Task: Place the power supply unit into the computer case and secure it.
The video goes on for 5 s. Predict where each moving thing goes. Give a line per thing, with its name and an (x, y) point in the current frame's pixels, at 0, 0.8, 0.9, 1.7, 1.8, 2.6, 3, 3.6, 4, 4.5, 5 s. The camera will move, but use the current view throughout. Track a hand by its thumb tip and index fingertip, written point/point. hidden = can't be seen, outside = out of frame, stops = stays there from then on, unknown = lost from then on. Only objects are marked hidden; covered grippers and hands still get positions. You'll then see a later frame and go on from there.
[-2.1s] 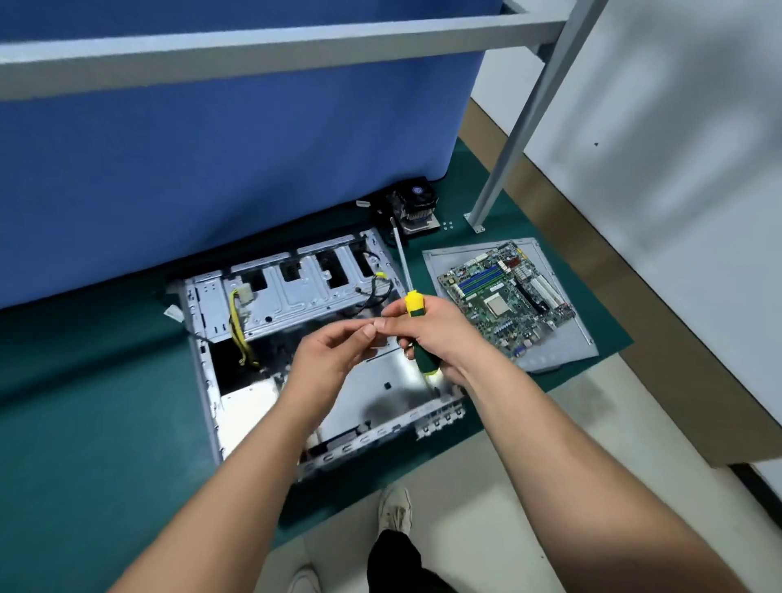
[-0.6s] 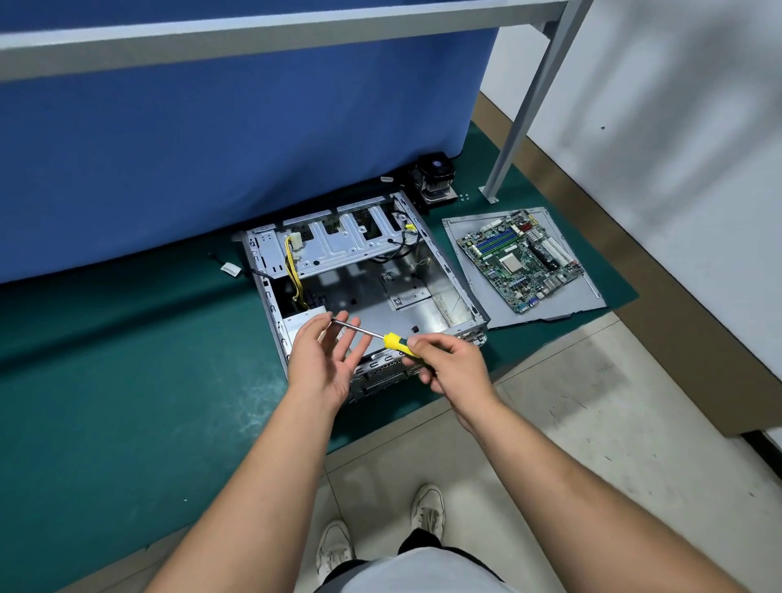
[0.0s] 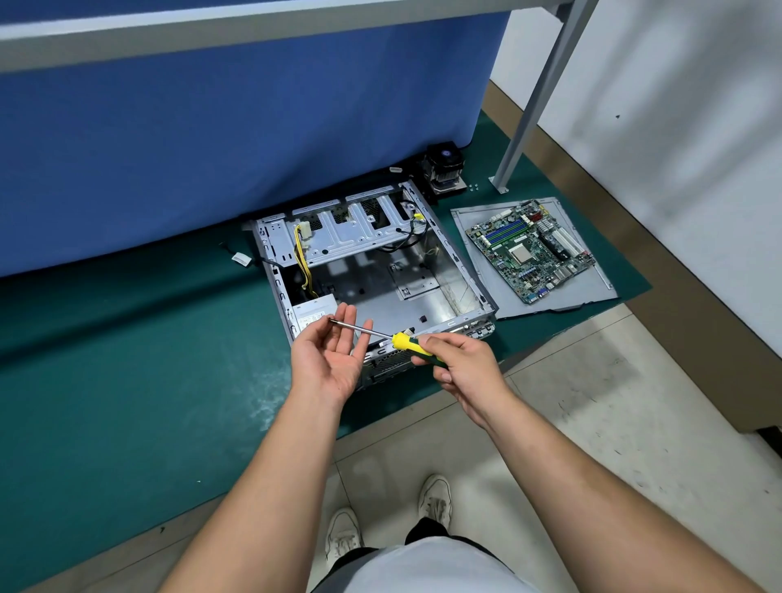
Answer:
yellow and green screwdriver: (402, 342) (371, 390) (373, 409) (356, 453) (353, 453) (354, 454) (352, 452) (354, 451) (363, 453) (369, 448) (355, 453)
small silver screw: (331, 320) (317, 349) (321, 361) (319, 393) (319, 392) (323, 390) stops
left hand: (339, 321)/(340, 314) (316, 349)/(321, 347) (321, 364)/(323, 364) (298, 397)/(301, 362) (305, 392)/(311, 349) (311, 388)/(320, 350) (295, 398)/(295, 368) (326, 390)/(323, 393) (324, 396)/(324, 392) (323, 399)/(326, 397) (326, 392)/(328, 390)
right hand: (422, 343)/(419, 345) (376, 401)/(376, 392) (375, 422)/(373, 421) (354, 458)/(350, 474) (352, 457)/(348, 474) (352, 460)/(349, 475) (350, 456)/(345, 472) (351, 455)/(346, 470) (358, 456)/(354, 465) (367, 456)/(368, 450) (350, 456)/(347, 468)

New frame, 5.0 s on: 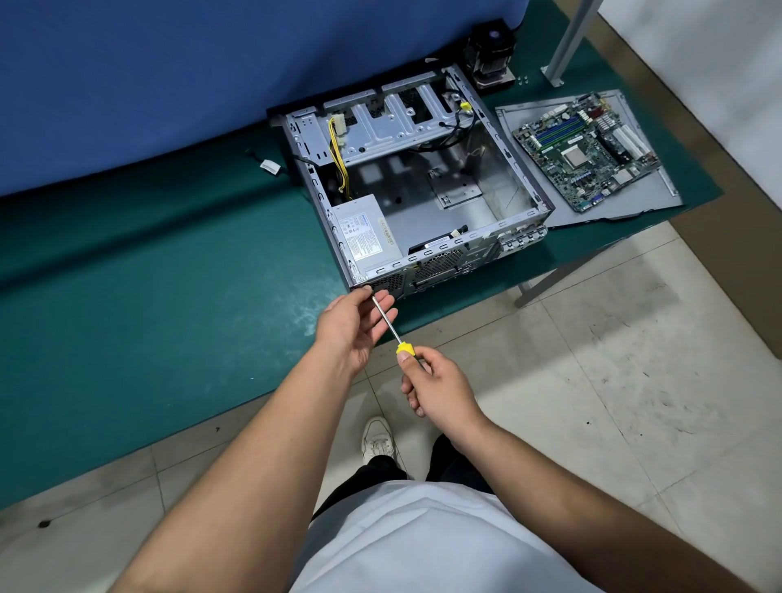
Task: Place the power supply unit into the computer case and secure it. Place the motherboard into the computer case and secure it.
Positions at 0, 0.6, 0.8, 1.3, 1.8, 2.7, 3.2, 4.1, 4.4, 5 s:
yellow and green screwdriver: (404, 350) (400, 356) (399, 355) (399, 355) (396, 356) (397, 354) (399, 353) (494, 206) (498, 182) (510, 169)
left hand: (372, 294)/(372, 294) (381, 317)/(392, 305) (387, 309)/(378, 308) (387, 319)/(383, 304) (382, 323)/(382, 301) (390, 312)/(368, 296) (387, 317)/(365, 295) (396, 216)/(369, 185) (391, 211)/(363, 191) (390, 218)/(364, 212)
right hand: (399, 351)/(397, 363) (398, 348)/(378, 364) (394, 357)/(395, 366) (400, 349)/(386, 371) (396, 354)/(381, 373) (400, 349)/(389, 370) (398, 342)/(387, 367) (483, 214)/(498, 224) (493, 189)/(503, 193) (538, 177)/(526, 169)

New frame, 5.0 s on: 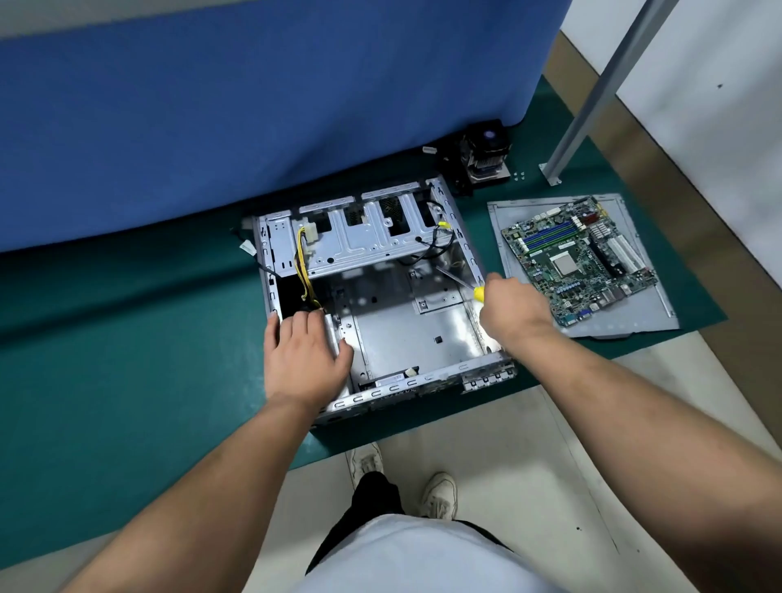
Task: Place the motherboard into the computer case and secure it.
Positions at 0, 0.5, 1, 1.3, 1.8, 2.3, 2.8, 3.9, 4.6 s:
yellow and green screwdriver: (479, 293) (490, 312) (500, 268) (486, 250) stops
open metal computer case: (376, 296) (373, 311) (372, 322) (371, 320) (375, 322) (365, 321) (345, 317) (351, 318) (347, 337)
left hand: (342, 339)/(320, 324) (355, 326)/(346, 294) (382, 282)/(380, 222) (384, 280)/(380, 223) (374, 278)/(387, 229) (311, 277)/(364, 230) (316, 304)/(328, 238) (344, 319)/(324, 318) (351, 316)/(329, 327)
right hand: (507, 306)/(497, 293) (483, 314)/(494, 301) (501, 275)/(502, 274) (484, 258)/(498, 250) (470, 286)/(482, 271) (505, 323)/(493, 290) (473, 223)/(448, 222) (432, 322)/(443, 322) (430, 318)/(436, 321)

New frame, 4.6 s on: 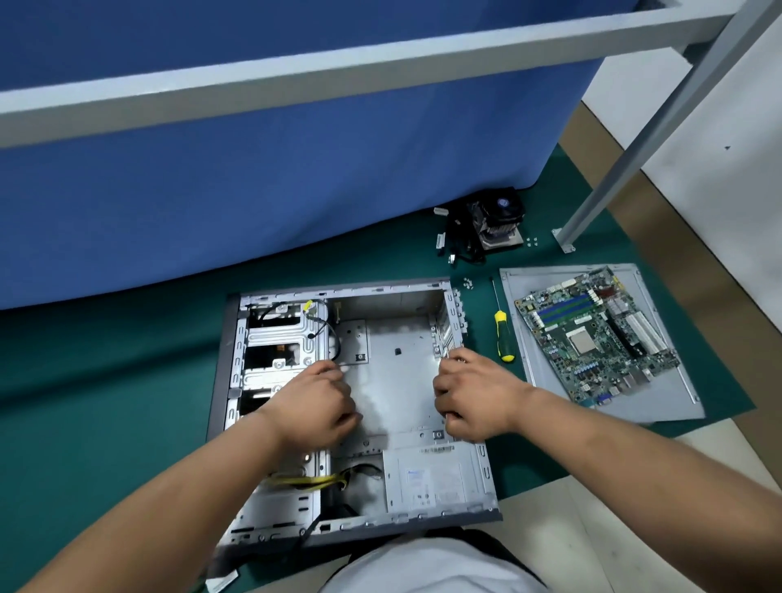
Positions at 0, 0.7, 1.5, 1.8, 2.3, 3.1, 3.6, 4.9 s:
open metal computer case: (352, 413) (326, 404) stops
short black cable with white tag: (458, 220) (458, 220) (466, 220) (456, 242) (431, 354) (368, 380) (354, 406) (328, 432)
left hand: (360, 410)/(335, 416) (372, 265)/(363, 269) (370, 265)/(361, 275) (389, 267)/(381, 257) (405, 361)/(418, 344) (347, 387)/(355, 374) (325, 408)/(336, 399) (405, 421)/(404, 424)
right hand: (445, 414)/(451, 413) (481, 276)/(482, 265) (481, 240)/(476, 237) (484, 264)/(482, 253) (443, 355)/(430, 347) (455, 395)/(440, 375) (417, 411)/(404, 381) (448, 381)/(439, 399)

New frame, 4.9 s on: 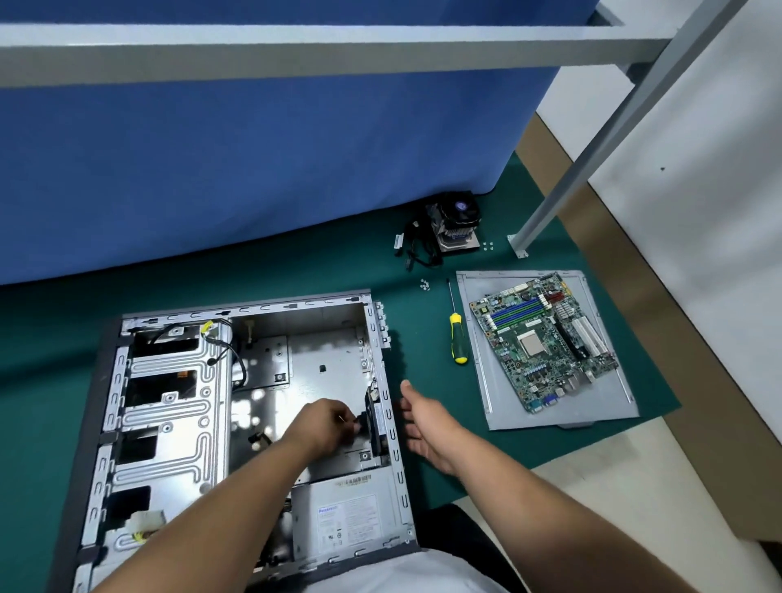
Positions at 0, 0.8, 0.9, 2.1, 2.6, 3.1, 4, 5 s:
short black cable with white tag: (271, 441) (287, 440) (286, 439) (321, 458) (322, 467) (327, 469) (322, 479) (321, 471)
small silver screw: hidden hidden hidden hidden hidden hidden (424, 287) (401, 399)
left hand: (355, 428)/(354, 431) (363, 445)/(369, 444) (370, 448)/(373, 441) (364, 440)/(370, 440) (360, 444)/(368, 444) (358, 445)/(365, 447) (359, 441)/(351, 447) (353, 440)/(361, 446)
right hand: (400, 385)/(391, 404) (394, 401)/(388, 431) (394, 400)/(387, 431) (402, 408)/(396, 438) (402, 408)/(399, 437) (400, 411)/(395, 437) (427, 289)/(426, 284) (406, 405)/(398, 397)

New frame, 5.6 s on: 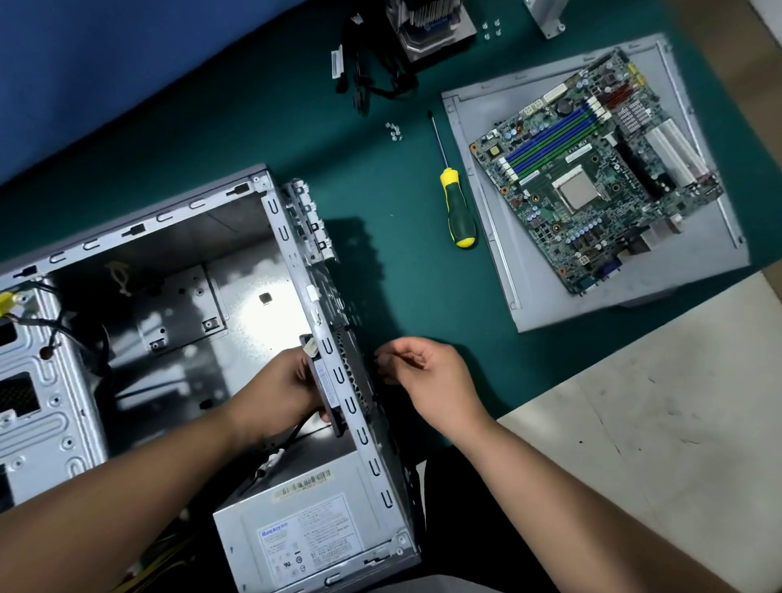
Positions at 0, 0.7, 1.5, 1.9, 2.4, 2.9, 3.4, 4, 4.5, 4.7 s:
left hand: (335, 387)/(349, 389) (346, 395)/(369, 383) (339, 392)/(357, 382) (334, 399)/(354, 395) (336, 397)/(360, 395) (342, 395)/(367, 385) (340, 390)/(358, 383) (338, 394)/(354, 389) stops
right hand: (381, 359)/(372, 353) (371, 361)/(366, 359) (372, 362)/(368, 361) (387, 356)/(384, 348) (372, 362)/(368, 359) (370, 362)/(365, 359) (366, 367)/(364, 358) (377, 361)/(378, 336) (368, 366)/(376, 341) (367, 366)/(374, 343)

